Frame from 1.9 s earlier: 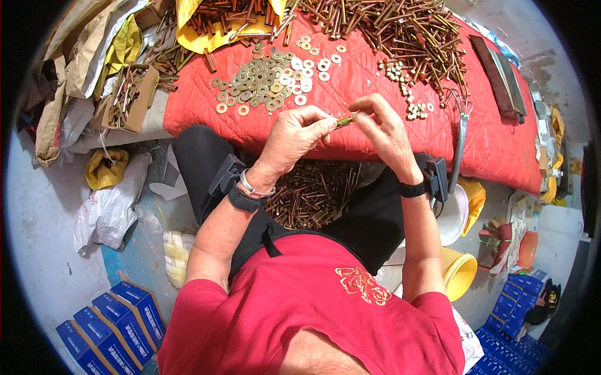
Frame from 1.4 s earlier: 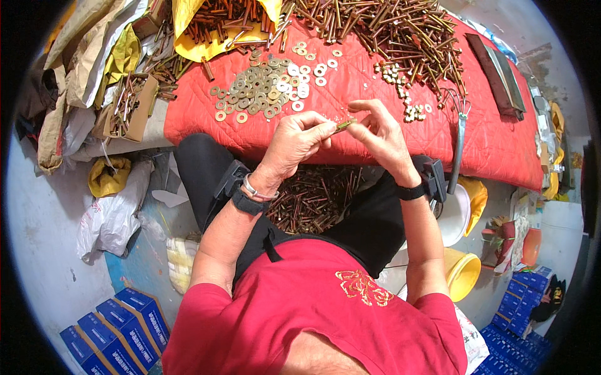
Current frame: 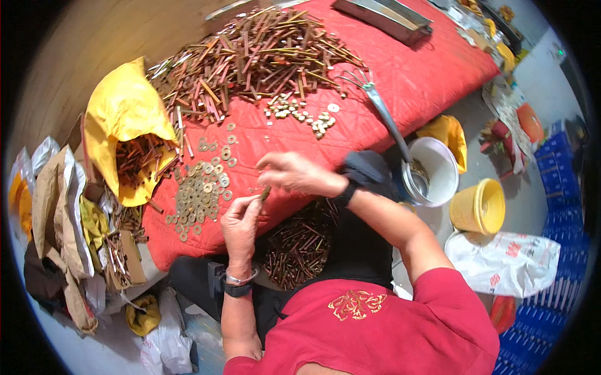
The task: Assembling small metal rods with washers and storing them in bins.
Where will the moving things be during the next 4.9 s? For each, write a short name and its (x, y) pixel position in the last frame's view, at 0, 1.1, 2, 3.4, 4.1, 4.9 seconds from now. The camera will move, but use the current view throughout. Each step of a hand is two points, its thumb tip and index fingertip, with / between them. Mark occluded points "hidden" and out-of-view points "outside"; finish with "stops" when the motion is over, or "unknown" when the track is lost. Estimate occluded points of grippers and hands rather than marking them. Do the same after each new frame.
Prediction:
metal hand rake: (383, 111) (253, 52) (255, 119) (256, 109) (376, 84) (380, 95)
left hand: (257, 202)/(259, 199) (213, 179)/(194, 167) (221, 167)/(204, 156) (234, 169)/(223, 158) (219, 158)/(217, 156) (145, 117)/(139, 122)
right hand: (263, 179)/(263, 177) (250, 55)/(253, 36) (266, 125)/(251, 102) (268, 112)/(250, 92) (369, 83)/(371, 65) (253, 152)/(241, 148)

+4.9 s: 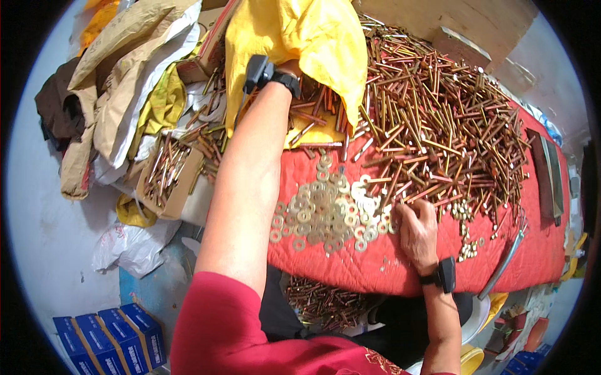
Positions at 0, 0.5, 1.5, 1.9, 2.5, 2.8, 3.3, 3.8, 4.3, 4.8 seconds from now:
handful of copper-coloured sleeves: hidden hidden hidden hidden hidden (279, 90) (309, 107) (344, 158) (363, 206) (372, 223)
brass bolt with sleeve: hidden hidden hidden hidden (394, 225) (388, 219) (398, 228) (416, 213) (403, 213) (401, 214)
left hand: (318, 55)/(302, 51) (322, 21)/(308, 12) (305, 111)/(287, 88) (305, 114)/(293, 97) (288, 69)/(288, 75) (264, 76)/(272, 75) (294, 87)/(308, 88) (356, 143)/(365, 138) (375, 184)/(382, 188) (387, 183)/(392, 194)
right hand: (408, 218)/(403, 206) (406, 225)/(401, 214) (404, 219)/(398, 209) (435, 233)/(439, 226) (404, 232)/(403, 224) (395, 216)/(395, 217) (407, 231)/(406, 222) (418, 224)/(421, 204) (418, 237)/(421, 217) (419, 246)/(426, 242)

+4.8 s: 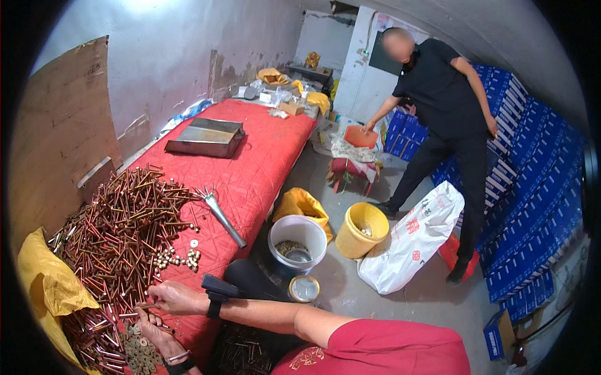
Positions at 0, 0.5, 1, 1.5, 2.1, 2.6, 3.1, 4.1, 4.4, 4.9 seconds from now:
handful of copper-coloured sleeves: (158, 324) (154, 342) (151, 360) (158, 352) (170, 340) stops
brass bolt with sleeve: (146, 306) (139, 324) (134, 342) (144, 333) (164, 311) (170, 319) (173, 322) (167, 325) stops
left hand: (132, 305)/(140, 304) (159, 312)/(167, 310) (127, 342)/(136, 334) (137, 333)/(146, 329) (159, 318)/(170, 319) (163, 324)/(174, 327) (167, 326)/(176, 328) (162, 324)/(171, 325) stops
right hand: (160, 303)/(160, 297) (131, 322)/(135, 311) (187, 257)/(186, 256) (191, 267)/(189, 266) (165, 302)/(155, 295) (172, 305)/(168, 305) (168, 303)/(183, 307) (161, 308)/(146, 293) (160, 302)/(149, 292) (159, 303)/(150, 296)

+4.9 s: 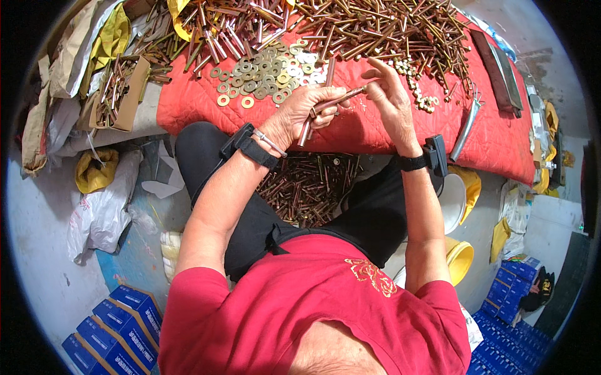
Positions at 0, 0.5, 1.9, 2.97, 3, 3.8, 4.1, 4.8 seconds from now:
handful of copper-coloured sleeves: (316, 107) (316, 112) (293, 96) (297, 111) (300, 109) (306, 121) (304, 118) (312, 133)
brass bolt with sleeve: hidden hidden (358, 57) (327, 80) (327, 79) (328, 87) (306, 88) (341, 90)
left hand: (338, 90)/(344, 102) (340, 94)/(344, 109) (298, 63)/(309, 82) (304, 67)/(312, 70) (305, 66)/(313, 70) (314, 78)/(321, 85) (300, 76)/(316, 82) (337, 90)/(347, 103)
right hand: (372, 80)/(368, 66) (363, 87)/(360, 74) (366, 68)/(361, 58) (346, 93)/(341, 89) (347, 96)/(343, 90) (339, 71)/(341, 65) (379, 66)/(377, 62) (373, 85)/(370, 79)

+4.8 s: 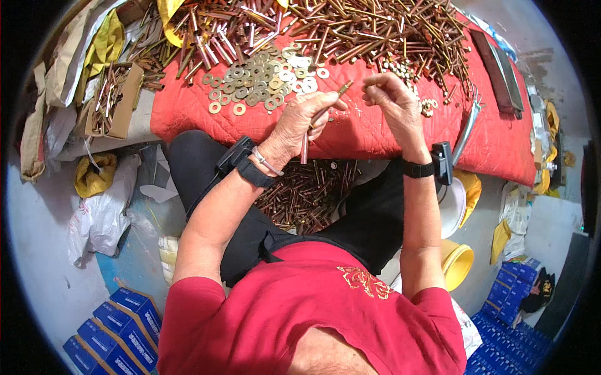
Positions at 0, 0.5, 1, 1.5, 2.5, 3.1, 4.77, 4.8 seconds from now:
handful of copper-coloured sleeves: (306, 141) (294, 145) (294, 146) (297, 151) (289, 129) (296, 146) (289, 156) (284, 156)
brass bolt with sleeve: (336, 96) (342, 98) (347, 102) (350, 109) (324, 98) (339, 110) (344, 120) (349, 126)
left hand: (332, 95)/(342, 108) (332, 100)/(339, 117) (338, 104)/(341, 119) (340, 111)/(342, 126) (314, 93)/(323, 111) (331, 106)/(336, 123) (338, 120)/(336, 134) (342, 126)/(335, 139)
right hand: (369, 89)/(366, 83) (365, 87)/(366, 66) (372, 80)/(359, 79) (360, 87)/(356, 69) (348, 87)/(349, 73) (351, 93)/(352, 77) (355, 102)/(345, 98) (353, 105)/(341, 106)

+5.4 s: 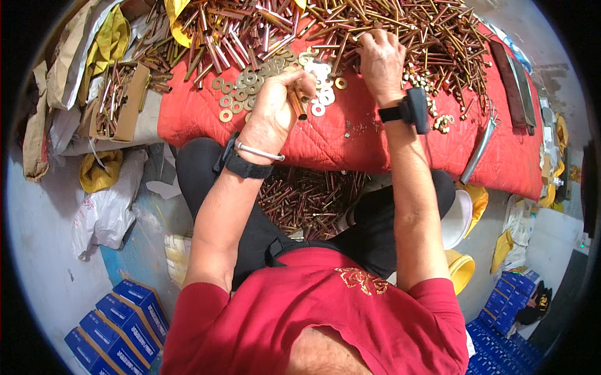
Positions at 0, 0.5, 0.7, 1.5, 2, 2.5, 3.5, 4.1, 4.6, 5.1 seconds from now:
handful of copper-coloured sleeves: (297, 103) (302, 113) (304, 118) (312, 137) (308, 150) (303, 150) (339, 155) (318, 143) (323, 157) (321, 158)
brass bolt with sleeve: hidden (380, 98) (374, 95) (367, 104) (374, 107) (368, 117) (343, 124) (320, 107) (350, 113) (357, 118)
left hand: (295, 71)/(306, 72) (315, 76)/(309, 67) (341, 101)/(336, 93) (316, 82)/(330, 95) (338, 101)/(349, 114) (346, 109)/(352, 122) (340, 98)/(351, 108) (322, 88)/(340, 96) (344, 112)/(341, 116) (349, 113)/(347, 117)
right hand: (361, 49)/(364, 41) (395, 110)/(394, 106) (379, 106)/(381, 97) (371, 97)/(371, 93) (382, 115)/(376, 103) (383, 125)/(377, 112) (369, 97)/(364, 79) (431, 107)/(434, 102) (393, 94)/(392, 88) (380, 112)/(379, 103)

